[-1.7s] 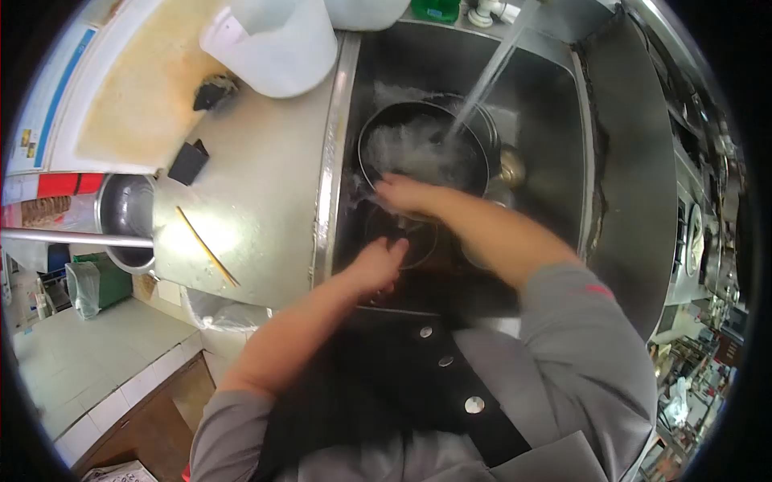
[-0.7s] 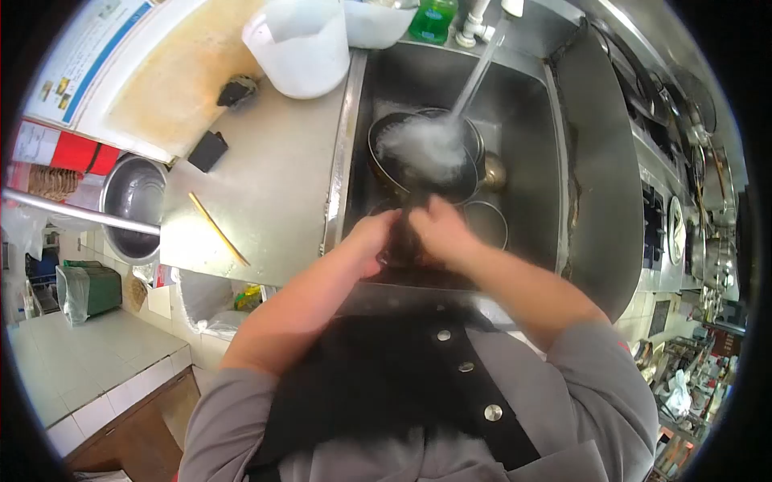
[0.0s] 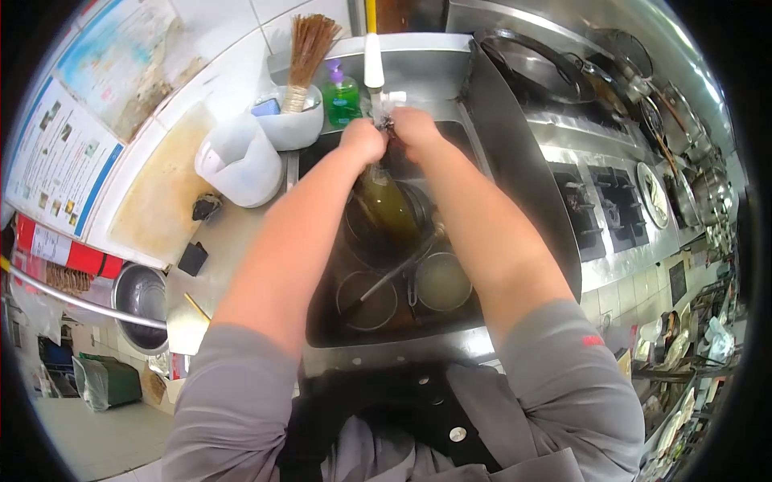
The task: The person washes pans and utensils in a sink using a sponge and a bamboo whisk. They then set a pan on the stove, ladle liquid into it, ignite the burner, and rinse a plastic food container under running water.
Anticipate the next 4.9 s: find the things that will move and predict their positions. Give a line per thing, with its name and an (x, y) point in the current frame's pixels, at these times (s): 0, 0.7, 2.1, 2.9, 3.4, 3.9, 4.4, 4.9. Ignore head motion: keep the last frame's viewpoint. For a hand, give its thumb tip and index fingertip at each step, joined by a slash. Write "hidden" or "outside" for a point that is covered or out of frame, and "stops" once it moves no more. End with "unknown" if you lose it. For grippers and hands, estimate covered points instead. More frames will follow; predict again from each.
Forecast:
black wok with olive-green outside: (388, 211) (377, 214) (371, 250) (421, 186) (393, 218) (381, 205) (370, 206) (361, 213)
left hand: (386, 134)/(381, 136) (366, 137)/(361, 136) (326, 330)/(327, 311) (390, 304)/(400, 313) (403, 278)/(406, 286) (375, 295)/(371, 295) (362, 296)/(358, 293) (362, 296)/(359, 295)
right hand: (387, 117)/(382, 118) (377, 135)/(375, 134) (394, 301)/(400, 304) (435, 287)/(439, 284) (402, 320)/(405, 315) (397, 198)/(403, 179) (384, 222)/(372, 205) (366, 192)/(367, 187)

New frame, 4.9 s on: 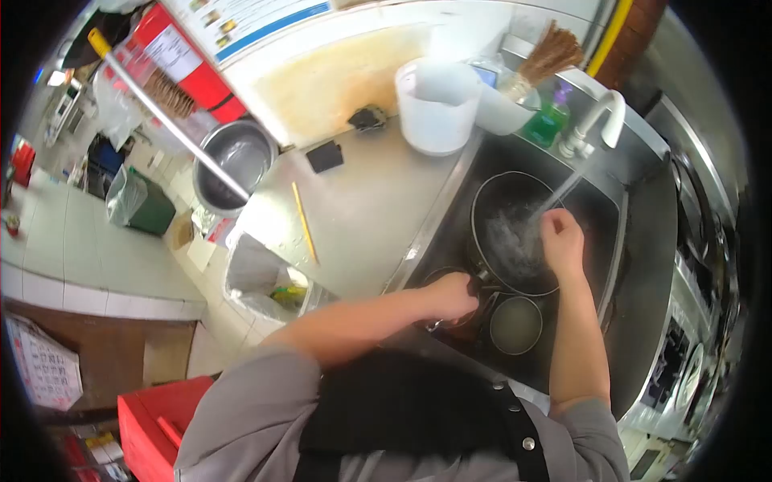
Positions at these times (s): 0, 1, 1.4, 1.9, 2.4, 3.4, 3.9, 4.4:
black wok with olive-green outside: (521, 233) (501, 234) (509, 239) (495, 261) (531, 244) (551, 234) (552, 248) (556, 254)
flat black scouring pad: (324, 157) (335, 140) (349, 139) hidden hidden hidden hidden hidden
crumpled dark scrubber: (367, 118) (367, 118) (354, 128) (416, 93) hidden hidden hidden hidden
left hand: (474, 303)/(468, 299) (448, 317)/(444, 322) (451, 315)/(447, 316) (447, 316)/(440, 312) (465, 270)/(458, 262) (477, 297)/(474, 294) (474, 310)/(471, 306) (474, 312)/(474, 309)
right hand: (538, 220)/(540, 215) (333, 146)/(340, 136) (353, 143)/(363, 135) (522, 102)/(524, 111) (543, 185)/(533, 194) (532, 177)/(536, 179) (517, 200)/(525, 195) (519, 198)/(519, 198)

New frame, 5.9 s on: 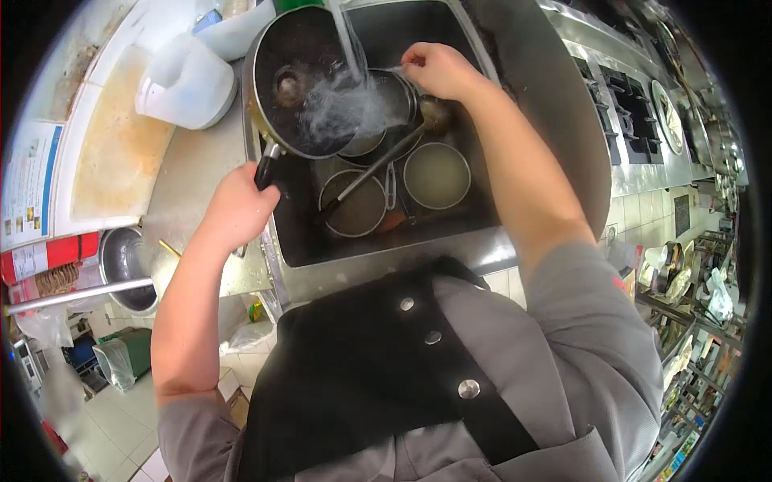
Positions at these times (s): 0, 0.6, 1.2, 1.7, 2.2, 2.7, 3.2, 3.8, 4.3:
black wok with olive-green outside: (306, 82) (373, 72) (350, 59) outside outside (639, 135) (611, 103) stops
wooden chopstick: (171, 249) (171, 249) (171, 249) (171, 249) (171, 249) (171, 249) (171, 249) (175, 255) (132, 190)
wooden chopstick: hidden hidden hidden (590, 191) (590, 191) (590, 191) (590, 191) (616, 150) (659, 41)
left hand: (272, 188)/(265, 192) (336, 188)/(331, 191) (287, 223)/(276, 206) (350, 269)/(330, 264) (569, 244)/(549, 252) (635, 220)/(631, 224) (664, 225)/(656, 192) (187, 250)/(178, 251) (114, 205)/(120, 206)
right hand: (408, 68)/(407, 64) (510, 166)/(506, 157) (611, 279)/(613, 268) (649, 276)/(648, 271) (659, 285)/(658, 279) (646, 306)/(646, 298) (621, 287)/(622, 279) (591, 203)/(595, 199) (640, 35)/(632, 31)

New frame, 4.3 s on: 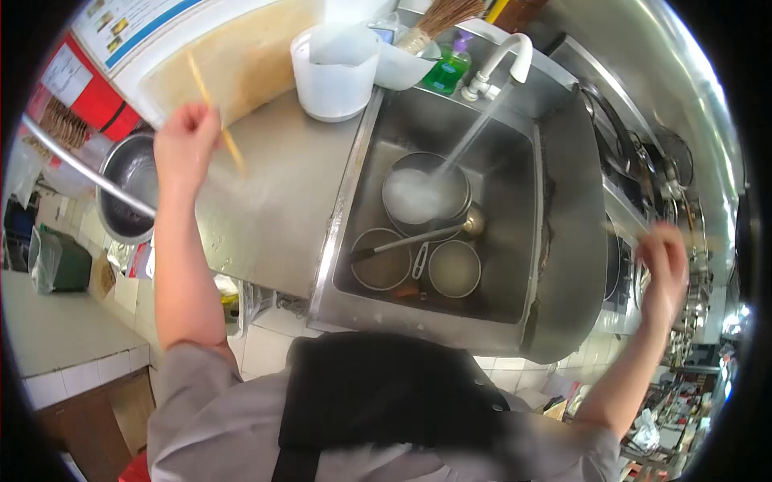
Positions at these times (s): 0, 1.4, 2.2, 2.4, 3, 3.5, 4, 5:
steel ladle with wooden handle: (425, 236) (439, 232) (488, 193) (488, 179) (477, 159) (485, 160) (486, 199) (497, 220)
wooden chopstick: (217, 114) hidden (359, 12) stops
wooden chopstick: (663, 237) hidden (421, 23) stops
left hand: (215, 112)/(214, 119) (403, 249)/(399, 244) (488, 177)/(492, 184) (464, 148)/(468, 148) (451, 139)/(459, 139) (453, 130)/(460, 131) (466, 140)/(450, 126) (452, 164)/(449, 165)
right hand: (656, 234)/(653, 230) (499, 216)/(495, 217) (513, 247)/(510, 247) (523, 226)/(524, 233) (517, 188)/(514, 182) (527, 193)/(529, 189) (516, 244)/(523, 234) (504, 253)/(488, 258)

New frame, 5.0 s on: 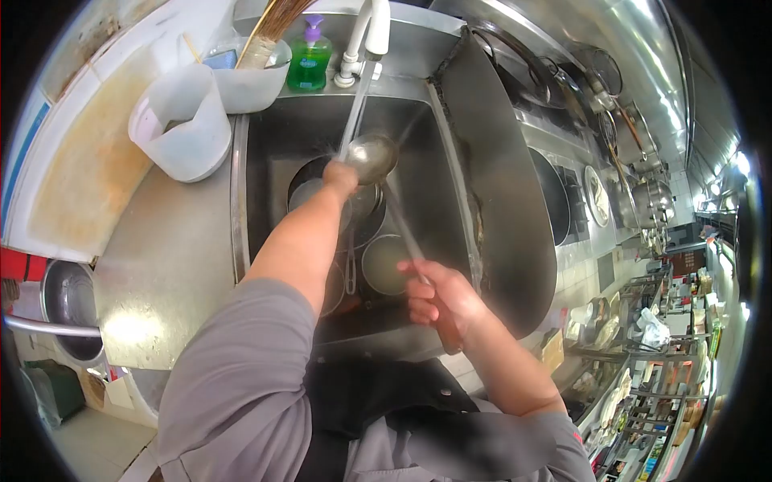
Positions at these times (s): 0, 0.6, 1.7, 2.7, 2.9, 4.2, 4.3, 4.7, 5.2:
black wok with olive-green outside: (550, 198) (550, 198) (550, 198) (556, 215) (570, 215) (652, 221) (652, 215) (650, 196) (653, 193)
steel ladle with wooden handle: (402, 225) (412, 247) (557, 379) (599, 360) (626, 329) (685, 218) (686, 209) (678, 176) (668, 162)
left hand: (349, 163)/(347, 163) (363, 78)/(366, 56) (377, 125)/(362, 91) (564, 271)/(563, 277) (570, 274)/(569, 280) (646, 250)/(645, 249) (648, 245)/(646, 245) (651, 234)/(651, 234) (655, 231)/(654, 230)
right hand: (419, 265)/(403, 274) (433, 308)/(424, 301) (537, 389)/(533, 392) (582, 394)/(583, 385) (610, 363)/(610, 356) (683, 231)/(682, 225) (685, 218)/(684, 215) (676, 179)/(676, 180) (665, 165)/(666, 166)

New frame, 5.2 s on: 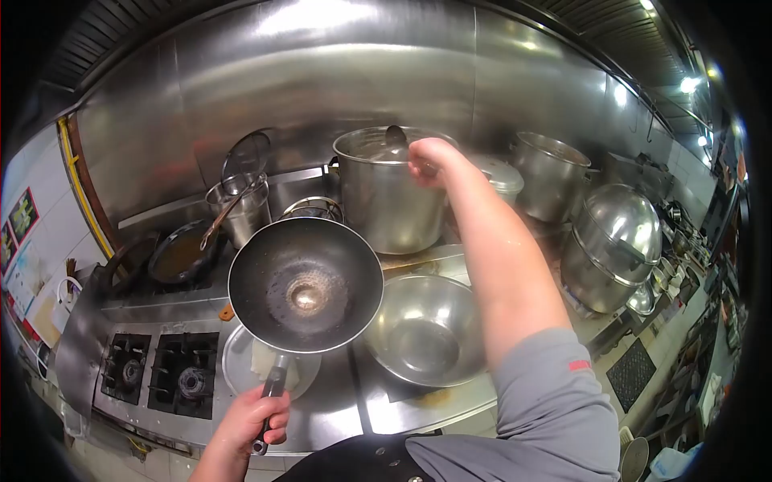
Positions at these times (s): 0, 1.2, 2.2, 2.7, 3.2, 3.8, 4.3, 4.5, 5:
black wok with olive-green outside: (306, 284) (289, 239) (287, 225) (280, 217) (289, 221) (301, 222) (304, 219) (302, 217) (297, 215)
steel ladle with wooden handle: (404, 145) (398, 147) (355, 120) (305, 145) (361, 135) (389, 146) (391, 143) (385, 137) (349, 126)
left hand: (285, 403)/(286, 401) (268, 317)/(271, 322) (268, 269)/(264, 274) (262, 256)/(255, 261) (269, 269)/(263, 274) (281, 274)/(281, 279) (285, 263)/(285, 266) (284, 259)/(282, 263) (278, 251)/(272, 256)
right hand: (410, 157)/(414, 156) (393, 134)/(395, 140) (368, 86)/(368, 89) (314, 126)/(321, 134) (368, 140)/(374, 149) (387, 141)/(389, 145) (404, 118)/(406, 124) (400, 103)/(403, 107) (367, 86)/(370, 92)

